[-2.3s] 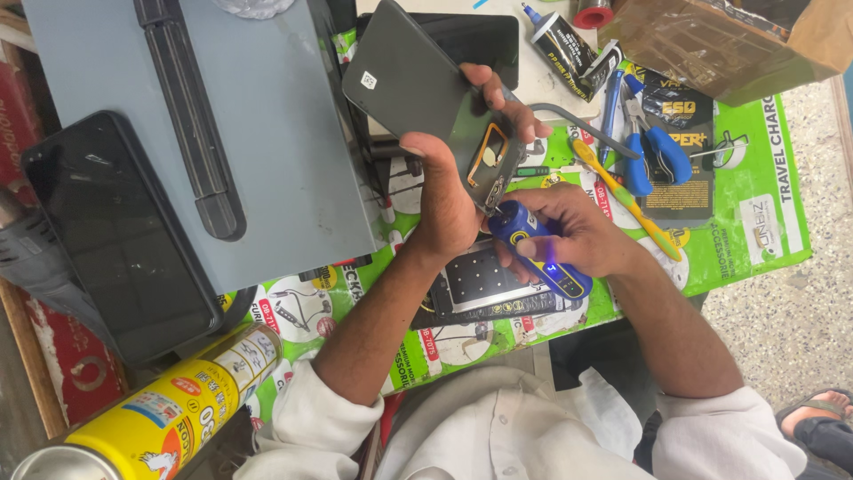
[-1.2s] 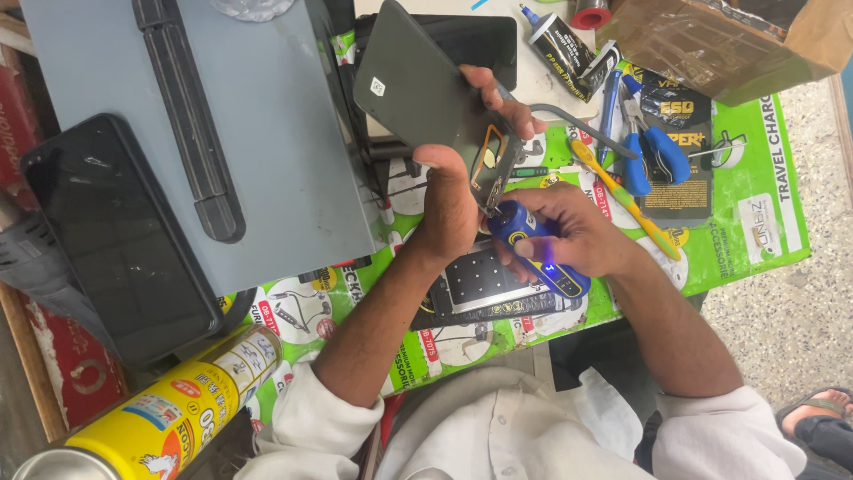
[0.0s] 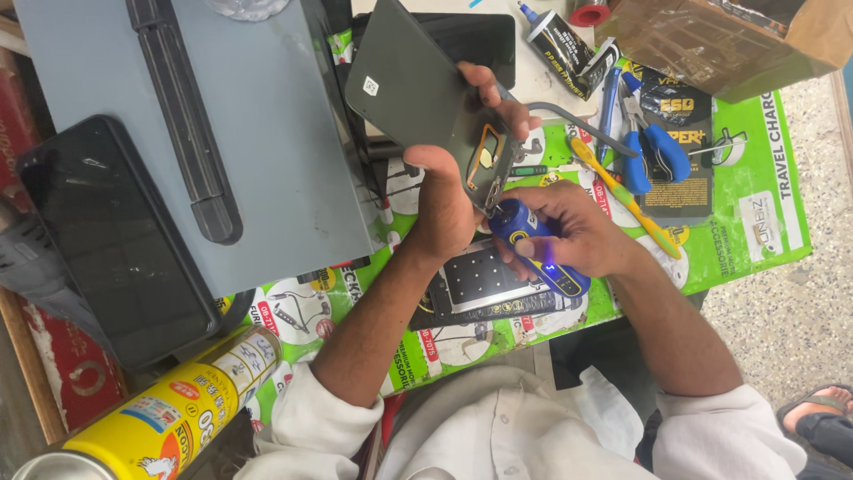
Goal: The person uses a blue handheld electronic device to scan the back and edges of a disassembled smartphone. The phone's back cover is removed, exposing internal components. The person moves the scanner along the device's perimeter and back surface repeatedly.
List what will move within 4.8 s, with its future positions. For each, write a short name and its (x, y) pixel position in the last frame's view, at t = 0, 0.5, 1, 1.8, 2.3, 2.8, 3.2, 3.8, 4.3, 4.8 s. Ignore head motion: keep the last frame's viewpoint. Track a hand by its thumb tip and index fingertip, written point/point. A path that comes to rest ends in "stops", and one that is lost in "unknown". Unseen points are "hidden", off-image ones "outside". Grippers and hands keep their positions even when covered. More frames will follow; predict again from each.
left hand: (410, 161)/(490, 87) (425, 168)/(496, 89) (422, 178)/(502, 105) (410, 150)/(496, 99) (377, 126)/(481, 94) (406, 143)/(500, 104) (403, 144)/(497, 107) (406, 145)/(496, 107) (421, 162)/(498, 100) (409, 156)/(498, 109)
right hand: (516, 249)/(494, 233) (516, 259)/(502, 246) (514, 258)/(502, 246) (512, 255)/(499, 237) (516, 252)/(492, 219) (512, 257)/(499, 239) (511, 254)/(496, 231) (507, 253)/(490, 227) (506, 248)/(489, 216) (506, 246)/(491, 218)

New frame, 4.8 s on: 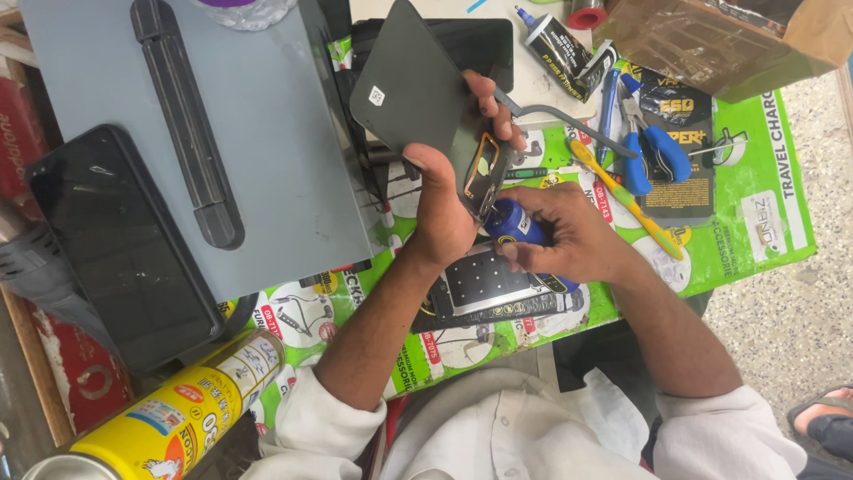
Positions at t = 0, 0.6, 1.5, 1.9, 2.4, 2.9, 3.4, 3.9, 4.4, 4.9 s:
blue handheld electronic tool: (530, 244) (524, 237) (518, 238) (525, 232) stops
left hand: (402, 161)/(491, 113) (418, 156)/(487, 91) (421, 147)/(487, 65) (436, 110)/(496, 63) (446, 112)/(504, 66) (436, 107)/(499, 63) (438, 109)/(497, 70) (480, 134)/(491, 70) (477, 136)/(490, 72) (471, 140)/(493, 78)
right hand: (504, 248)/(488, 220) (501, 253)/(488, 207) (497, 252)/(488, 207) (502, 246)/(496, 213) (500, 250)/(492, 213) (500, 248)/(492, 213) (501, 246)/(496, 215) (502, 246)/(495, 204) (503, 249)/(493, 206) (503, 246)/(497, 213)

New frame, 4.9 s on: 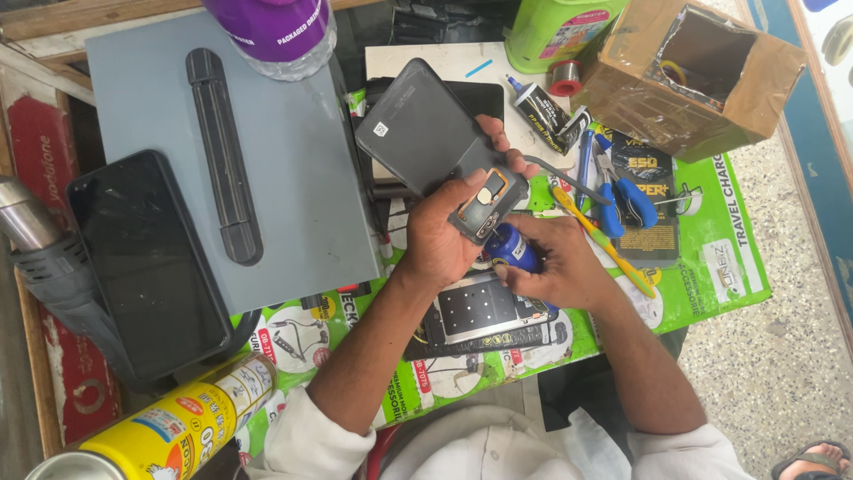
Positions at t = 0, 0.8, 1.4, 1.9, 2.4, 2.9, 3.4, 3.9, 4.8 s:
left hand: (479, 174)/(498, 127) (480, 177)/(499, 129) (480, 178)/(500, 130) (487, 186)/(502, 140) (485, 188)/(502, 133) (484, 189)/(501, 134) (490, 189)/(506, 142) (487, 190)/(503, 136) (479, 182)/(499, 130)

